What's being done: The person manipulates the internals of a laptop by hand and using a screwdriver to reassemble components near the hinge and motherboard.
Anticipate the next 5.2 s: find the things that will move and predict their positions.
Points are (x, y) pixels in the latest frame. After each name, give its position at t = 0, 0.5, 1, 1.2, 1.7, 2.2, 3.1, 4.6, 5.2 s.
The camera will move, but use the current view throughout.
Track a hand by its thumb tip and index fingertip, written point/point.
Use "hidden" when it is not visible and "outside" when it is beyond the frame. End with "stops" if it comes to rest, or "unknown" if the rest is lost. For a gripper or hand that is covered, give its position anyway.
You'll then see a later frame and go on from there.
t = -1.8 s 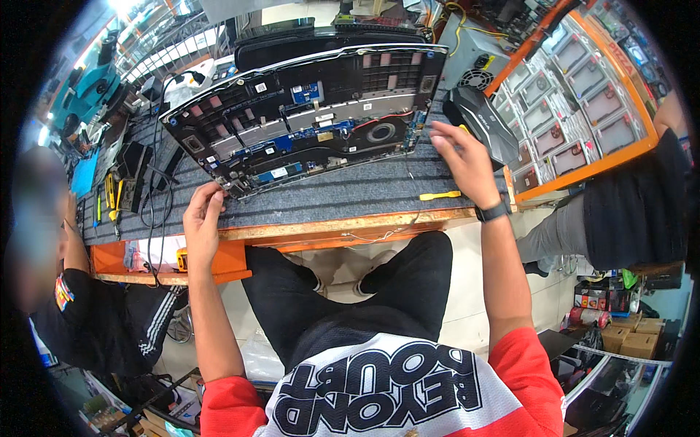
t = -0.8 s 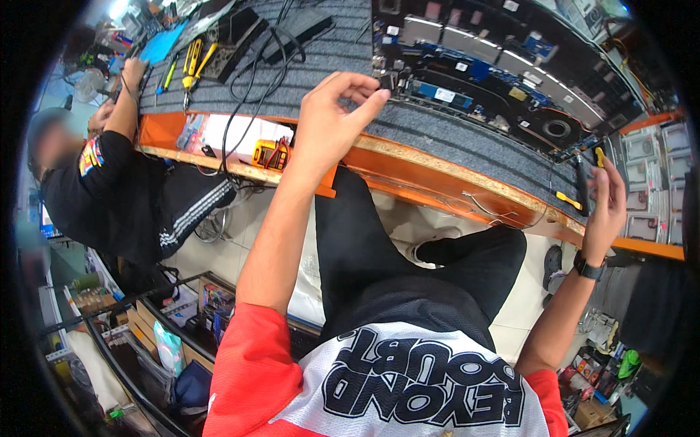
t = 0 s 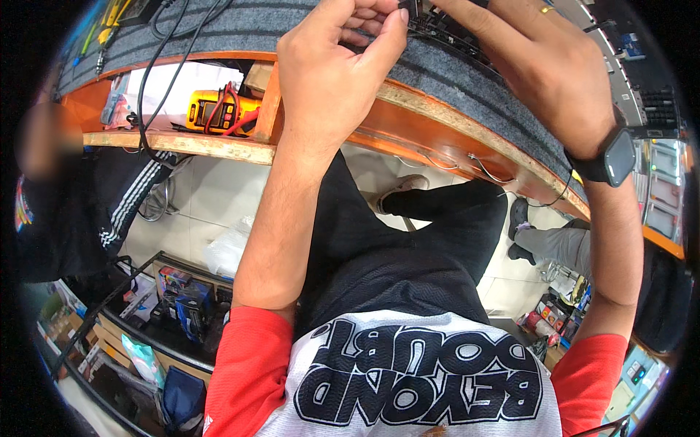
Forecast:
open laptop with exposed internals: (596, 38) (618, 54) (629, 71) (627, 73) (625, 78) stops
left hand: (398, 14)/(392, 5) (404, 11)/outside (421, 4)/outside outside (417, 3)/outside (416, 3)/outside stops
right hand: (495, 39)/outside (498, 35)/(470, 0) (514, 45)/(485, 6) stops

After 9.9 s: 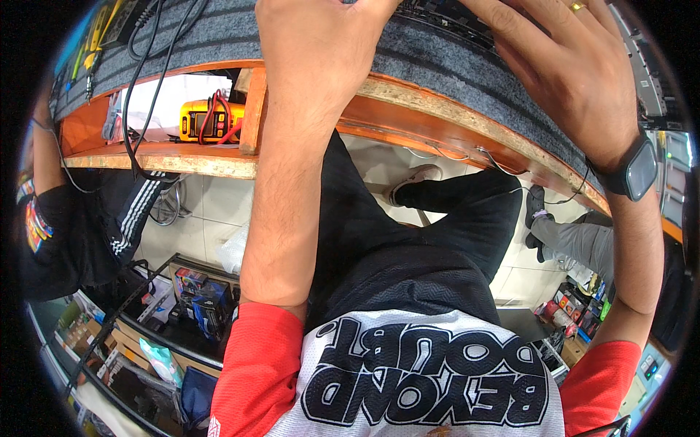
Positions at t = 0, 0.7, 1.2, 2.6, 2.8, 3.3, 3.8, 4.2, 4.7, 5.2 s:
open laptop with exposed internals: hidden (641, 58) (641, 58) (641, 58) hidden (639, 54) (638, 55) (638, 54) (638, 56) (590, 17)

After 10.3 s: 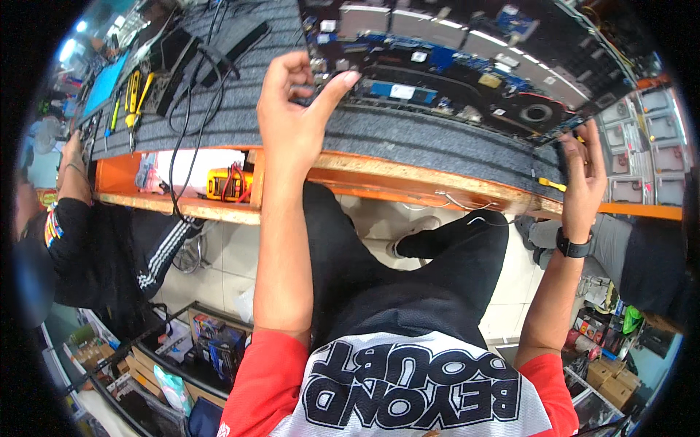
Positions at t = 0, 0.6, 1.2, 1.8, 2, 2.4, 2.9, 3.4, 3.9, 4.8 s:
open laptop with exposed internals: (481, 52) (466, 49) (458, 44) (465, 43) stops
yellow plastic pry tool: (551, 184) (551, 184) (551, 184) (551, 184) (551, 184) (551, 184) (551, 184) (556, 187) (551, 185) (568, 144)
dark gray screwdriver: (562, 162) (562, 162) (562, 162) (562, 162) (562, 162) (562, 152) (556, 123) (569, 142) stops
left hand: (355, 79)/(317, 64) (303, 77)/(289, 66) (291, 73)/(289, 66) (285, 107)/(278, 96) (328, 164)/(328, 154) (358, 219)/(364, 216) (421, 233)/(417, 216) (469, 231)/(464, 216) (452, 177)/(447, 171) (432, 176)/(433, 162)
right hand: (572, 145)/(586, 119) (561, 145)/(561, 130) (542, 136)/(540, 125) (576, 185)/(576, 165) (579, 205)/(578, 190) (561, 155)/(565, 148) (551, 126)/(559, 127) (570, 207)/(574, 195) (535, 210)/(546, 186) (548, 95)/(551, 96)

